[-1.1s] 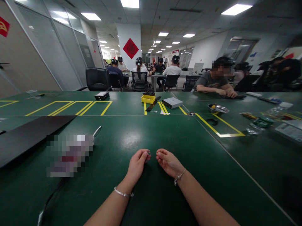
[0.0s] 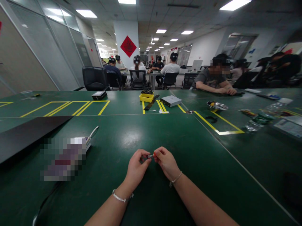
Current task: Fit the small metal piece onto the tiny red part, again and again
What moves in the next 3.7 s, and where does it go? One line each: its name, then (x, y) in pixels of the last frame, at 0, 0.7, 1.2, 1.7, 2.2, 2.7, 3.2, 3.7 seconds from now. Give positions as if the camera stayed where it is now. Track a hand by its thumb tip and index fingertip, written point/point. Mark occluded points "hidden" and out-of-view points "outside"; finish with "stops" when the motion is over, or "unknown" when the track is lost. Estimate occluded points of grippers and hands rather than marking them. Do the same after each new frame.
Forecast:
small metal piece: (150, 156) (147, 155) (171, 155) (201, 155) (240, 154) hidden hidden hidden
tiny red part: (155, 155) (148, 153) (206, 139) (221, 146) (242, 155) hidden hidden hidden
left hand: (149, 160)/(150, 155) (148, 158)/(147, 156) (148, 157)/(145, 148) (148, 157)/(145, 147) (152, 161)/(152, 147) (152, 159)/(151, 147) (149, 156)/(152, 151) (150, 157)/(153, 153)
right hand: (155, 151)/(156, 153) (152, 154)/(148, 154) (206, 141)/(205, 139) (240, 153)/(238, 153) (154, 162)/(152, 149) (217, 142)/(226, 141) (235, 152)/(236, 154) (225, 147)/(222, 150)

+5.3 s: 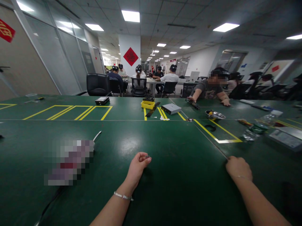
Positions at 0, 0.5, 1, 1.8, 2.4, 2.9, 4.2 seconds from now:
small metal piece: (148, 157) (148, 158) (150, 157) (151, 162) (150, 160) (152, 162) (152, 163)
left hand: (151, 158)/(148, 155) (149, 158)/(150, 154) (149, 156)/(152, 161) (151, 166)/(151, 163) (150, 162)/(149, 158) (152, 165)/(150, 160) (153, 165)/(152, 161)
right hand: (228, 158)/(224, 159) (159, 160)/(160, 158) (163, 159)/(161, 158) (161, 161)/(159, 159) (160, 161)/(158, 159) (159, 160)/(155, 160) (156, 162)/(153, 160)

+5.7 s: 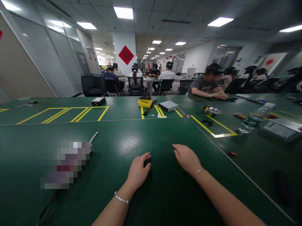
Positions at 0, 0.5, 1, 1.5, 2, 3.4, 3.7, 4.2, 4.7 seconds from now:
small metal piece: (231, 154) (227, 152) (224, 150) (194, 152) (145, 156) (149, 156) stops
tiny red part: (235, 154) (235, 154) (235, 154) (235, 154) hidden (157, 156) (157, 157) (154, 157) (152, 157)
left hand: (149, 163)/(150, 153) (150, 163)/(152, 156) (150, 163)/(153, 158) (153, 164)/(155, 163) (146, 153)/(149, 155) (148, 157)/(150, 157) (150, 160)/(149, 156) (151, 162)/(151, 160) (149, 162)/(149, 160)
right hand: (177, 152)/(174, 146) (231, 154)/(226, 151) (225, 149)/(224, 147) (154, 167)/(149, 165) (224, 148)/(226, 145) (160, 155)/(158, 156) (160, 155)/(158, 155) (154, 158)/(154, 157) (155, 158)/(150, 157)

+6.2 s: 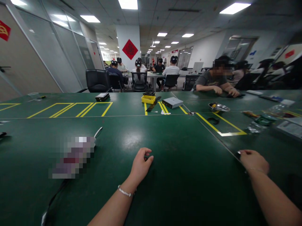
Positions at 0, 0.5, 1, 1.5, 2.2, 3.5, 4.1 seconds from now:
small metal piece: (239, 153) (239, 154) (238, 156) (231, 151) (224, 146) (151, 156) (150, 155)
tiny red part: hidden hidden (242, 157) hidden hidden hidden (157, 154)
left hand: (151, 157)/(152, 152) (151, 156)/(152, 150) (157, 165)/(158, 151) (156, 162)/(157, 152) (156, 161)/(157, 154) (153, 157)/(153, 152) (152, 157)/(151, 152)
right hand: (240, 151)/(239, 152) (236, 149)/(239, 146) (159, 167)/(154, 156) (240, 154)/(236, 148) (224, 149)/(222, 147) (230, 155)/(228, 156) (160, 151)/(158, 152)

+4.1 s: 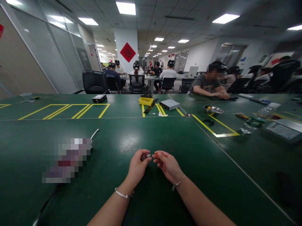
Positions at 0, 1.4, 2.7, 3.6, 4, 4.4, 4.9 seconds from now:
small metal piece: (149, 156) (153, 158) (188, 144) (218, 150) (231, 153) hidden hidden
tiny red part: (155, 155) (155, 156) (191, 144) (221, 151) (234, 154) stops
left hand: (150, 158)/(149, 153) (152, 161)/(153, 158) (150, 159)/(149, 152) (150, 161)/(152, 153) (152, 163)/(154, 152) (148, 163)/(152, 155) (146, 161)/(150, 156)
right hand: (158, 152)/(156, 153) (158, 154)/(155, 155) (189, 144)/(189, 143) (213, 143)/(220, 138) (159, 162)/(155, 152) (219, 150)/(216, 141) (227, 151)/(225, 149)

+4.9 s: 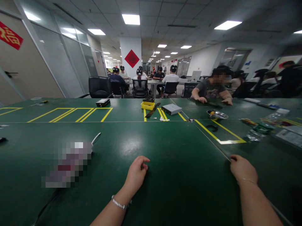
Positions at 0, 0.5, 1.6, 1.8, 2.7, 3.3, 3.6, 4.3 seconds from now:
tiny red part: (239, 164) (239, 164) hidden hidden (153, 157) (153, 157) (149, 160) (148, 160)
left hand: (145, 168)/(150, 162) (150, 164)/(148, 169) (148, 163)/(145, 159) (148, 161)/(147, 160) (148, 165)/(146, 162) (147, 160)/(148, 161) (148, 163)/(146, 162) (148, 163)/(146, 165)
right hand: (232, 160)/(230, 157) (191, 152)/(188, 146) (231, 163)/(227, 161) (219, 155)/(216, 153) (156, 154)/(153, 156) (155, 158)/(153, 155) (150, 161)/(150, 158) (150, 160)/(148, 157)

